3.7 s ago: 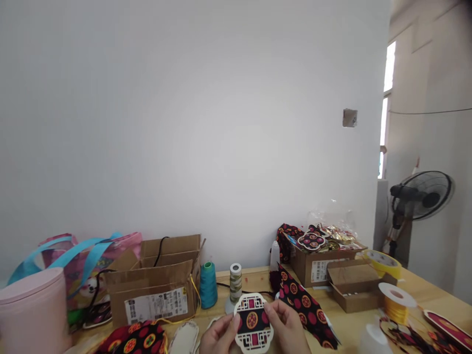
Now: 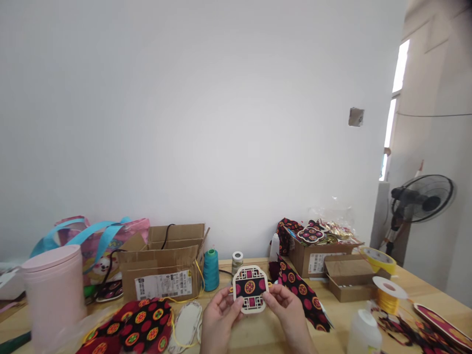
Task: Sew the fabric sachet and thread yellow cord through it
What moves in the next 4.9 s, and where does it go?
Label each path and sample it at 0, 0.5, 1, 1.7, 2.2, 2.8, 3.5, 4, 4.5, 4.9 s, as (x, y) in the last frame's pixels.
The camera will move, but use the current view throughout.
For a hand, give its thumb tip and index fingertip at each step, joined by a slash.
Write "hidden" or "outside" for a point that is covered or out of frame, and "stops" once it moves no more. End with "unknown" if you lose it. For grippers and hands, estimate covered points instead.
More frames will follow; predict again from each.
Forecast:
fabric sachet with wooden lattice frame: (250, 289) (250, 295) (252, 300) (264, 293) (262, 293) (263, 294) (263, 296) (261, 297) (254, 300) (253, 307)
left hand: (245, 295)/(238, 287) (252, 304)/(246, 293) (254, 308)/(250, 296) (255, 300)/(252, 291) unknown
right hand: (264, 293)/(266, 293) (264, 303)/(267, 310) (264, 303)/(263, 302) (278, 287)/(274, 288) (271, 293)/(265, 290) (280, 287)/(273, 283) (280, 293)/(276, 284) (278, 292)/(274, 295) (270, 292)/(265, 291) (270, 287)/(266, 298)

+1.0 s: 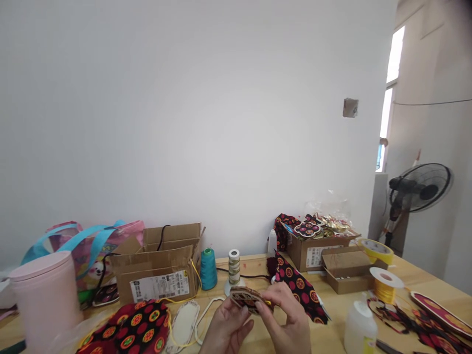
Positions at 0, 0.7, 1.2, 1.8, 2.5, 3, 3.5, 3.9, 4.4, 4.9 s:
fabric sachet with wooden lattice frame: (247, 298) (259, 291) (257, 290) (258, 291) (258, 293) (255, 295) (249, 298) (248, 305) (248, 303) (221, 290)
right hand: (258, 301)/(257, 300) (272, 283)/(269, 284) (266, 290)/(260, 287) (274, 284)/(267, 280) (275, 290)/(271, 281) (272, 289)/(269, 292) (265, 289)/(260, 288) (265, 284)/(261, 296) (286, 269)/(285, 283) (285, 342)/(278, 343)

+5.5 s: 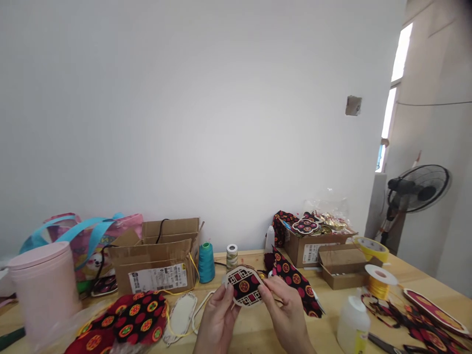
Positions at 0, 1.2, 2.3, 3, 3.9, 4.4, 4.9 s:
fabric sachet with wooden lattice frame: (244, 286) (253, 295) (250, 303) (249, 302) (250, 309) (243, 300) (245, 299)
left hand: (234, 283)/(237, 275) (243, 290)/(247, 284) (244, 295)/(245, 292) (249, 299)/(248, 297) (251, 299)/(252, 300) (233, 287)/(233, 280) (237, 288)/(238, 281)
right hand: (259, 287)/(252, 291) (266, 295)/(262, 293) (258, 302)/(248, 299) (258, 303)/(252, 302) (254, 299)/(251, 303) (258, 298)/(249, 295) (258, 295)/(254, 287)

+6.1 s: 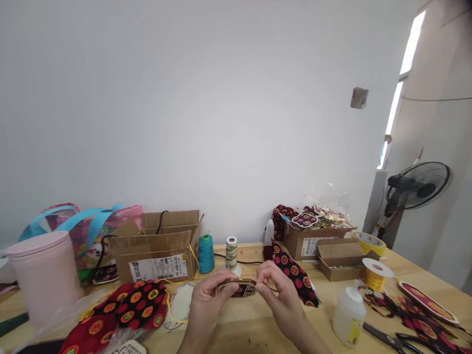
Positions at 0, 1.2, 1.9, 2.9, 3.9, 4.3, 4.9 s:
fabric sachet with wooden lattice frame: (240, 287) (242, 279) (244, 278) (245, 287) stops
left hand: (238, 283)/(237, 280) (227, 269)/(231, 256) (237, 274)/(239, 269) (247, 288)/(248, 284) (248, 290)/(247, 289) (248, 292)/(250, 291) (248, 289)/(249, 286)
right hand: (260, 278)/(262, 286) (259, 276)/(254, 283) (263, 275)/(257, 260) (250, 289)/(247, 284) (254, 290)/(248, 285) (253, 290)/(249, 291) (253, 290)/(248, 285)

